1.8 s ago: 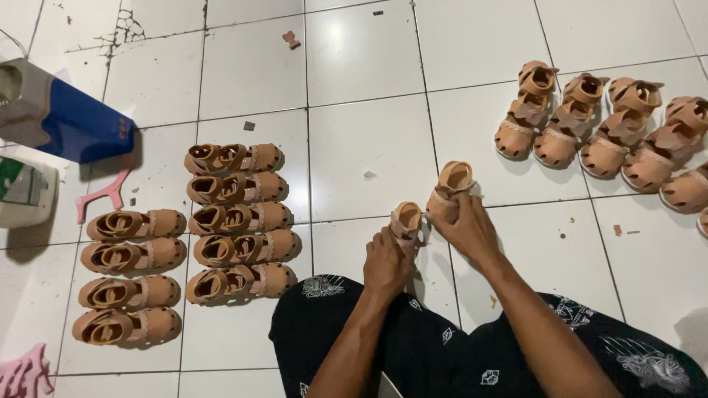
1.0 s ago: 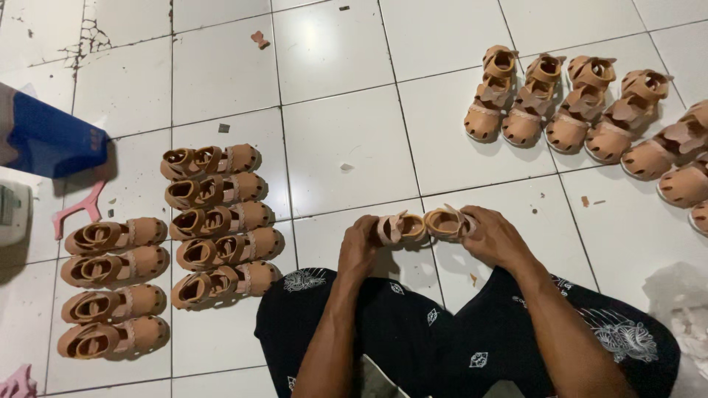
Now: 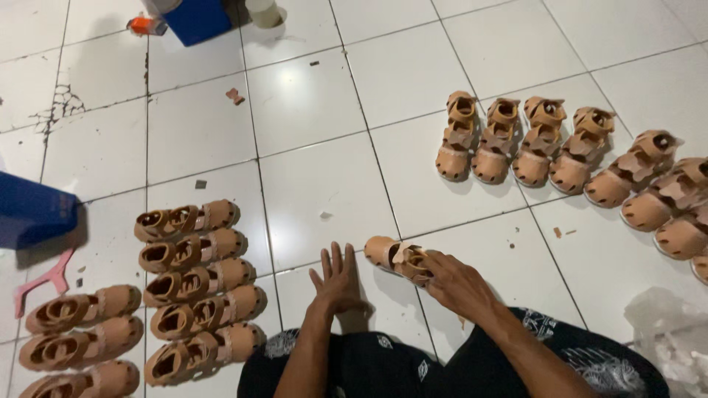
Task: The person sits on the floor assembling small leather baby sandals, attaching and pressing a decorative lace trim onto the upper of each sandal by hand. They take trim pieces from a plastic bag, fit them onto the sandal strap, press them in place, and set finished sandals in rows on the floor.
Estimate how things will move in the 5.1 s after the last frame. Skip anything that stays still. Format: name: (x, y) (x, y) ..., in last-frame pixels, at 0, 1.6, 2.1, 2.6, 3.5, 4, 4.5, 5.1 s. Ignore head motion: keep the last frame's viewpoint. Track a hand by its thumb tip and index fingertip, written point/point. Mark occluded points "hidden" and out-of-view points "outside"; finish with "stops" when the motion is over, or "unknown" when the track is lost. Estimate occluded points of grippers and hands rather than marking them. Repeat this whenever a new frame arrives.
tan baby sandal: (389, 254) hidden hidden hidden (463, 150) stops
tan baby sandal: (425, 269) hidden hidden hidden (451, 181) stops
tan baby sandal: (108, 380) (108, 380) (124, 361) (180, 362) (462, 288) (445, 313) (485, 323) (485, 323)
tan baby sandal: (50, 389) (50, 389) (68, 376) (120, 355) (406, 279) (359, 288) (356, 280) (353, 278)
left hand: (368, 311)/(346, 247) (257, 271)/(246, 268) (129, 346)/(90, 363) (178, 358)/(161, 355) (407, 303)/(390, 279) (385, 325)/(358, 318) (393, 321)/(360, 305) (398, 321)/(365, 306)

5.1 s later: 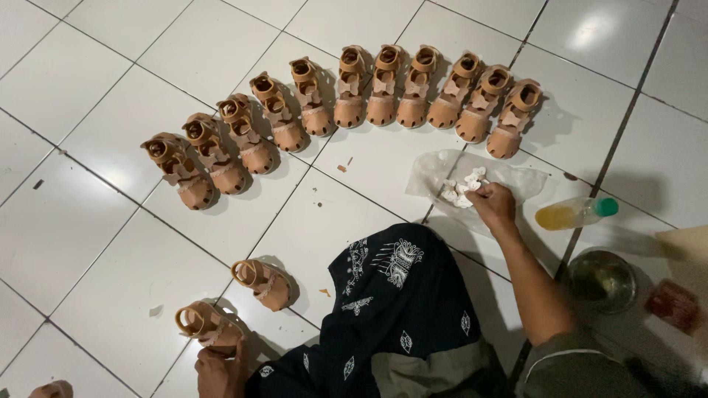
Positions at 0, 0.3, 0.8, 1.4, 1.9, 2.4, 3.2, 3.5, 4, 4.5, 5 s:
tan baby sandal: (264, 283) (264, 283) (264, 283) (264, 283) (257, 283) (244, 277) (223, 297) (217, 293) (221, 285) (217, 283) (228, 278)
tan baby sandal: (210, 327) (213, 325) (214, 325) (232, 298) (242, 290) stops
small tan bow trim: hidden hidden hidden (441, 157) (333, 221) (323, 233) (269, 287) (259, 283) (254, 279) (250, 277) (258, 275)
left hand: (251, 332)/(214, 347) (249, 334)/(211, 349) (248, 332)/(214, 350) (273, 296)/(237, 293) (298, 295)/(269, 282) (278, 266)/(232, 267) (260, 296)/(262, 296) (249, 290)/(246, 293) (244, 287)/(239, 290) (240, 285)/(236, 288) (239, 282)/(244, 285)
right hand: (463, 189)/(474, 192) (468, 193)/(476, 194) (468, 189)/(479, 188) (437, 163)/(444, 153) (336, 222)/(335, 214) (326, 231)/(324, 220) (274, 285)/(274, 278) (264, 280)/(269, 275) (262, 272)/(268, 267) (258, 270)/(265, 265) (267, 277)/(277, 268)

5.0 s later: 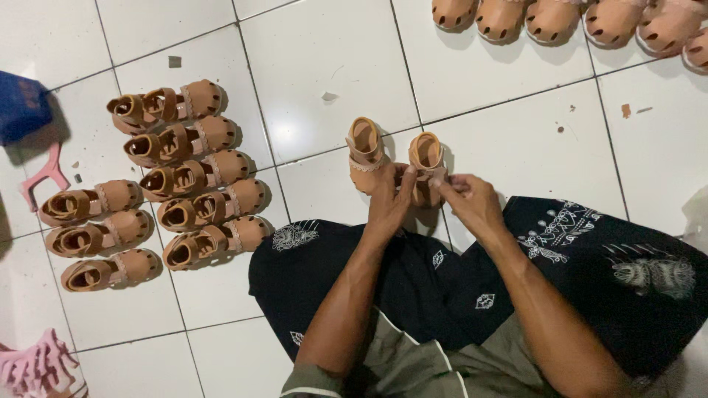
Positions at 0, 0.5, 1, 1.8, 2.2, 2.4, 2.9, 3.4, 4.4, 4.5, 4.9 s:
tan baby sandal: (427, 168) (433, 208) (450, 308) (445, 325) (451, 307) (444, 292) (449, 292) (455, 304) (441, 231) (434, 155) (439, 102)
tan baby sandal: (366, 155) (366, 155) (366, 155) (366, 155) (366, 155) (366, 155) (366, 155) (366, 155) (366, 155) (366, 155) (345, 164)
small tan bow trim: (429, 175) (434, 188) (462, 279) (445, 304) (448, 289) (449, 277) (449, 270) (455, 291) (439, 222) (431, 141) (442, 91)
left hand: (413, 170)/(409, 173) (386, 190)/(442, 192) (403, 290)/(457, 257) (408, 317)/(455, 284) (412, 305)/(456, 277) (410, 315)/(450, 277) (422, 290)/(483, 290) (440, 295)/(483, 286) (402, 250)/(421, 234) (406, 247)/(406, 227) (389, 238)/(362, 195)
right hand: (436, 186)/(445, 181) (467, 246)/(462, 233) outside/(499, 389) outside (494, 386)/(499, 358) outside/(551, 343) (518, 373)/(543, 330) (504, 378)/(493, 353) (464, 289)/(473, 231) (466, 252)/(488, 196) (561, 326)/(552, 306)

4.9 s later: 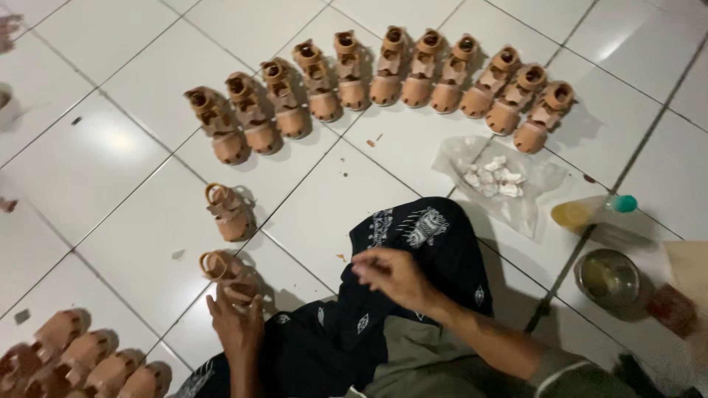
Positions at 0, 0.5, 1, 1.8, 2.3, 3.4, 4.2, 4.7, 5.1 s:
tan baby sandal: (230, 275) (252, 262) (259, 253) (252, 253) (284, 236) (273, 230) stops
small tan bow trim: hidden hidden hidden (480, 150) (428, 130) (298, 220) (295, 233) (287, 233) (282, 238)
left hand: (262, 296)/(222, 281) (284, 282)/(243, 260) (290, 273)/(252, 252) (279, 272)/(251, 256) (294, 258)/(278, 242) (285, 235)/(245, 231) (250, 235)/(254, 214) (260, 247)/(252, 237) (277, 240)/(275, 241)
right hand: (370, 265)/(363, 258) (510, 167)/(514, 161) (491, 145)/(496, 141) (475, 152)/(483, 151) (427, 142)/(428, 129) (304, 215)/(303, 211) (300, 227)/(298, 225) (292, 228)/(291, 223) (285, 233)/(286, 233)

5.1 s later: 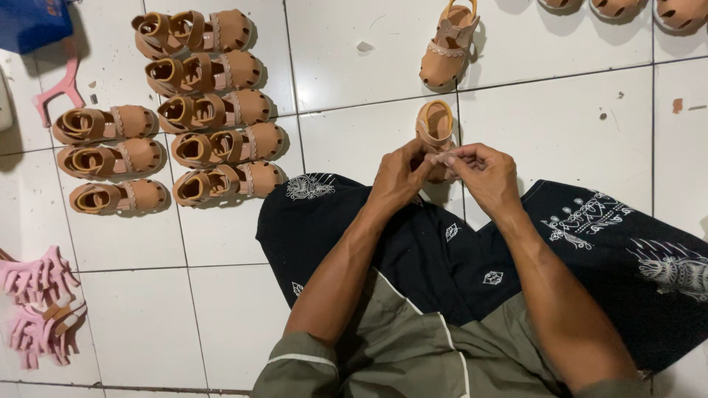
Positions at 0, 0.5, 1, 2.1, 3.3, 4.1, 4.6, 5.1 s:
tan baby sandal: (437, 138) (438, 134) (438, 133) (438, 135) (516, 303) (502, 305) (494, 304) (473, 261)
small tan bow trim: (441, 158) (440, 142) (440, 141) (441, 143) (556, 329) (517, 316) (546, 338) (486, 247)
left hand: (436, 158)/(432, 154) (431, 143)/(423, 143) (430, 141)/(422, 140) (420, 134)/(415, 138) (437, 198)/(505, 181) (438, 220)/(485, 202) (424, 320)/(445, 217) (418, 222)/(470, 211)
right hand: (449, 157)/(449, 155) (452, 143)/(457, 142) (452, 142)/(457, 140) (449, 156)/(462, 146) outside/(608, 363) outside/(549, 361) (512, 363)/(621, 278) (548, 317)/(613, 272)

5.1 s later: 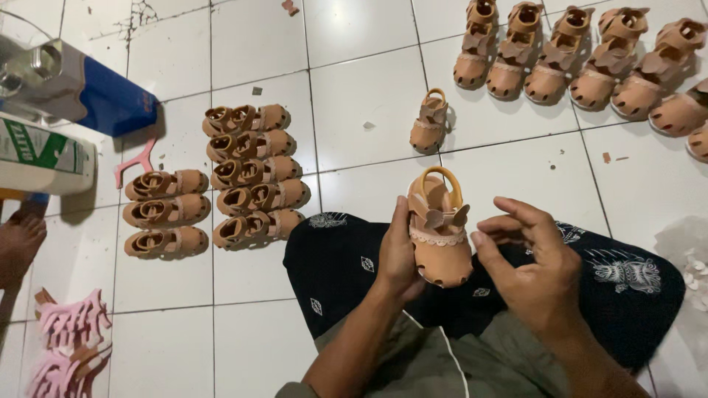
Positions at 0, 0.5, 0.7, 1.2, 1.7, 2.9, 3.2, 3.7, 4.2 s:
tan baby sandal: (429, 122) (429, 122) (429, 122) (429, 122) (429, 122) (384, 136) (398, 170) (406, 183) (404, 153)
tan baby sandal: (439, 229) (441, 234) (443, 244) (428, 208) (462, 187) (460, 181) (467, 225) (452, 231) (418, 207)
small tan bow trim: (431, 113) (431, 113) (431, 113) (431, 113) (431, 113) (384, 131) (395, 162) (407, 176) (405, 158)
small tan bow trim: (446, 218) (446, 225) (441, 241) (425, 192) (459, 173) (454, 172) (460, 216) (440, 221) (413, 198)
left hand: (399, 201)/(435, 198) (406, 205)/(440, 203) (417, 207)/(451, 213) (398, 190)/(434, 186) (414, 183)/(436, 184) (351, 121)/(374, 108) (356, 151)/(389, 138) (367, 165)/(397, 156) (376, 139)/(412, 146)
right hand: (477, 236)/(502, 198) (464, 241)/(459, 210) (446, 248)/(439, 229) (478, 236)/(475, 210) (471, 209)/(484, 183) (466, 211)/(476, 175) (473, 259)/(484, 211) (459, 265)/(468, 217) (420, 215)/(442, 169)

